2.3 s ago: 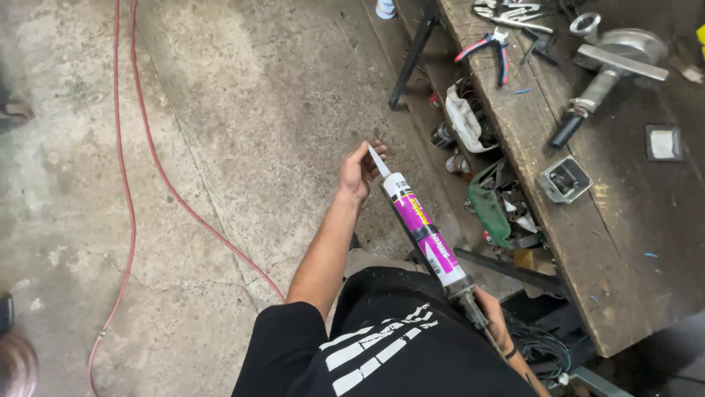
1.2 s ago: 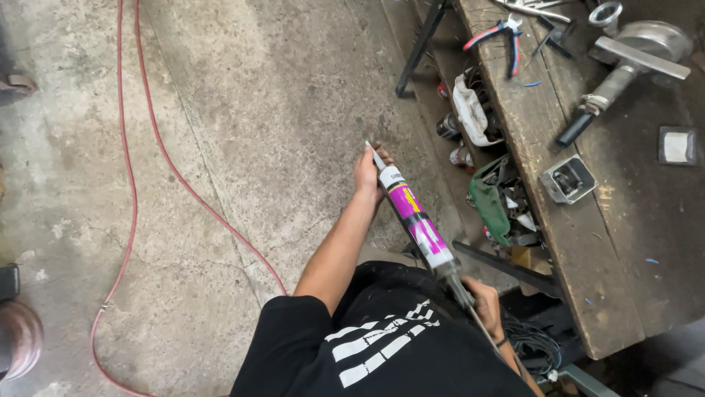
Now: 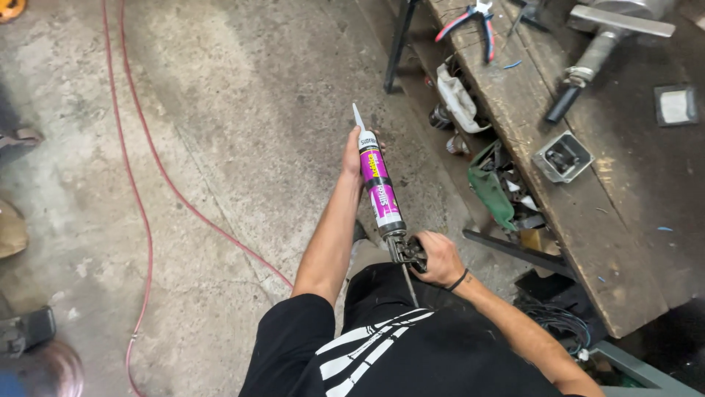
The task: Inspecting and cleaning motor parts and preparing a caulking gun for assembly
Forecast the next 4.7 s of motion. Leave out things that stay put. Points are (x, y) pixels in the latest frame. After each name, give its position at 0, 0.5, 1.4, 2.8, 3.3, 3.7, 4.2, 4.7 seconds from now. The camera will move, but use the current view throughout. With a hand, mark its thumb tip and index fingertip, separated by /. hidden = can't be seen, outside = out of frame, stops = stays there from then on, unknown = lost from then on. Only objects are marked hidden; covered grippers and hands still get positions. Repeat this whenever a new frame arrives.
caulking gun with purple silicone tube: (381, 194) (378, 194) (351, 186) (326, 112) (338, 97) (352, 69) (342, 73) (335, 75)
left hand: (359, 126)/(373, 130) (353, 123)/(366, 126) (323, 121)/(336, 123) (251, 49)/(254, 38) outside outside outside outside
right hand: (404, 263)/(411, 239) (404, 264)/(415, 248) (383, 252)/(391, 231) (393, 150)/(377, 131) (403, 118)/(380, 100) (406, 109)/(380, 97) (402, 111)/(375, 94) (390, 105)/(372, 98)

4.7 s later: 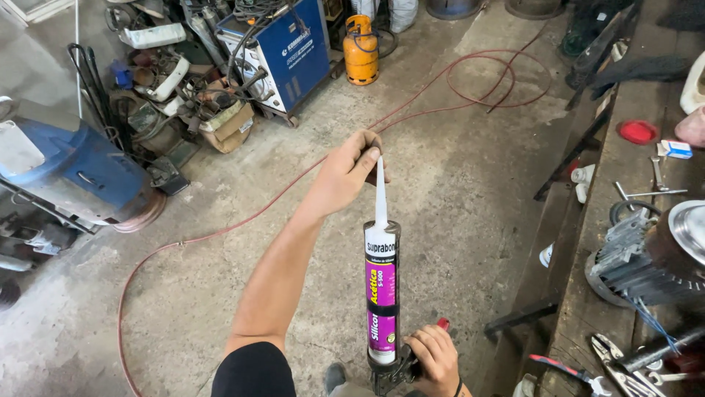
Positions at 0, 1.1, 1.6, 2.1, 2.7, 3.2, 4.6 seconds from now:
caulking gun with purple silicone tube: (382, 307) (379, 303) (382, 305) (389, 319) (385, 327) (372, 328) (313, 304)
left hand: (376, 150)/(379, 154) (367, 162)/(379, 169) (378, 171)/(389, 182) (402, 185)/(412, 199) (408, 195)/(417, 210) (384, 199)/(395, 213) (321, 236)/(326, 239)
right hand: (411, 360)/(408, 339) (405, 362)/(408, 350) (420, 384)/(412, 352) outside outside outside (494, 335)/(526, 327)

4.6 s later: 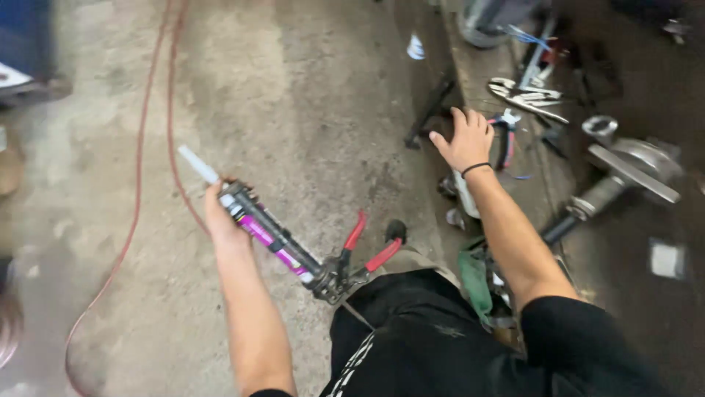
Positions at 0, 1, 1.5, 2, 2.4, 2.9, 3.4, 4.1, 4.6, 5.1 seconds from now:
caulking gun with purple silicone tube: (278, 243) (298, 229) (318, 244) (317, 250) (314, 255) (315, 253) (314, 247) (313, 252) stops
red and blue side cutters: (506, 130) (501, 108) (304, 95) (288, 105) (296, 103) (304, 98) stops
left hand: (224, 179)/(233, 178) (251, 144)/(265, 146) (280, 152)/(288, 151) (288, 157)/(299, 153) stops
right hand: (431, 137)/(449, 111) (486, 126)/(492, 102) (340, 108)/(324, 95) (327, 109)/(302, 98) (334, 107)/(309, 96) (342, 102)/(329, 93) (333, 105)/(314, 92) (336, 103)/(320, 88) (340, 103)/(318, 87) (332, 105)/(316, 91)

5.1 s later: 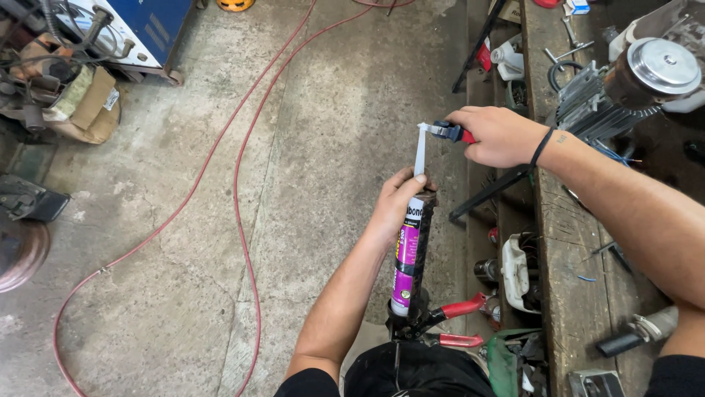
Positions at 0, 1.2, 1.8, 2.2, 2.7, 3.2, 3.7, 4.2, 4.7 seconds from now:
red and blue side cutters: (453, 132) (451, 127) (447, 130) (451, 130) (457, 124) (461, 121) (461, 112) (469, 115) (468, 122)
right hand: (470, 147)/(455, 133) (468, 144)/(453, 130) (467, 143)/(462, 136) (468, 143)/(460, 132) (474, 138)/(458, 123) (481, 135)/(463, 121) (485, 122)/(475, 111) (491, 130)/(465, 112) (489, 133)/(462, 117)

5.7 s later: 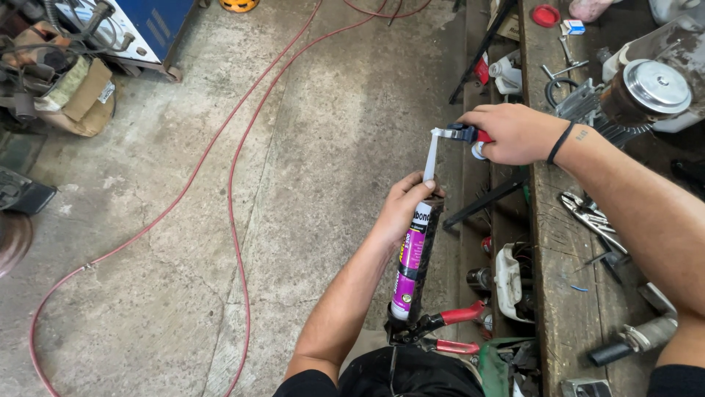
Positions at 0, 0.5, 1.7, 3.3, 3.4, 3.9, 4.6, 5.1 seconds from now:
caulking gun with purple silicone tube: (411, 270) (410, 268) (383, 256) hidden hidden hidden (432, 175) (409, 248)
red and blue side cutters: (467, 133) (466, 133) (471, 166) (577, 301) stops
long-jawed pliers with blue and red grips: hidden hidden hidden hidden hidden hidden (575, 122) (381, 143)
left hand: (434, 183)/(442, 184) (432, 181)/(440, 182) (398, 162)/(397, 168) unknown
right hand: (484, 147)/(461, 126) (481, 145)/(468, 132) (493, 183)/(494, 178) unknown

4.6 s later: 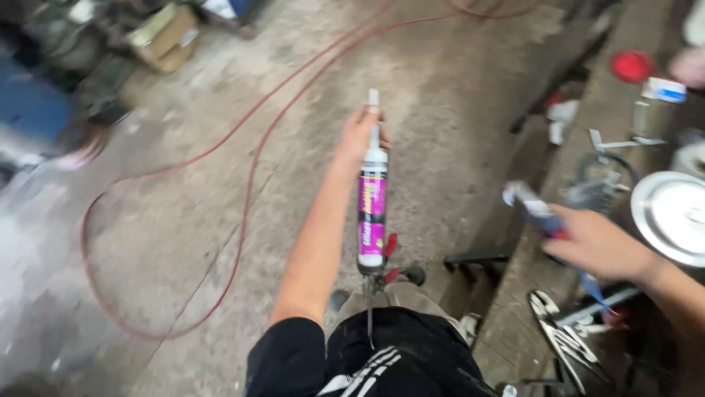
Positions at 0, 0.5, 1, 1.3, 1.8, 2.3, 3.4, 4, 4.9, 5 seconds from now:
caulking gun with purple silicone tube: (372, 218) (290, 288) (275, 293) (282, 293) (289, 291) (282, 294) (292, 261) (301, 233) (318, 240) (321, 233)
long-jawed pliers with blue and red grips: (546, 221) (290, 175) (274, 167) (282, 161) (295, 158) (300, 159) (421, 263) (531, 349) (400, 169) (381, 144)
left hand: (378, 108)/(383, 118) (260, 188)/(256, 168) (244, 196)/(245, 178) (254, 195)/(254, 176) (266, 194)/(265, 175) (260, 196)/(257, 176) (275, 171)/(267, 150) (307, 156)/(311, 147) (321, 156)/(319, 142) (326, 152)/(327, 130)
right hand: (543, 248)/(539, 216) (313, 196)/(305, 185) (295, 180)/(294, 170) (304, 172)/(302, 164) (316, 166)/(317, 162) (318, 170)/(321, 164) (415, 281)/(422, 270) (517, 358)/(545, 343) (399, 187)/(398, 173) (390, 156)/(381, 144)

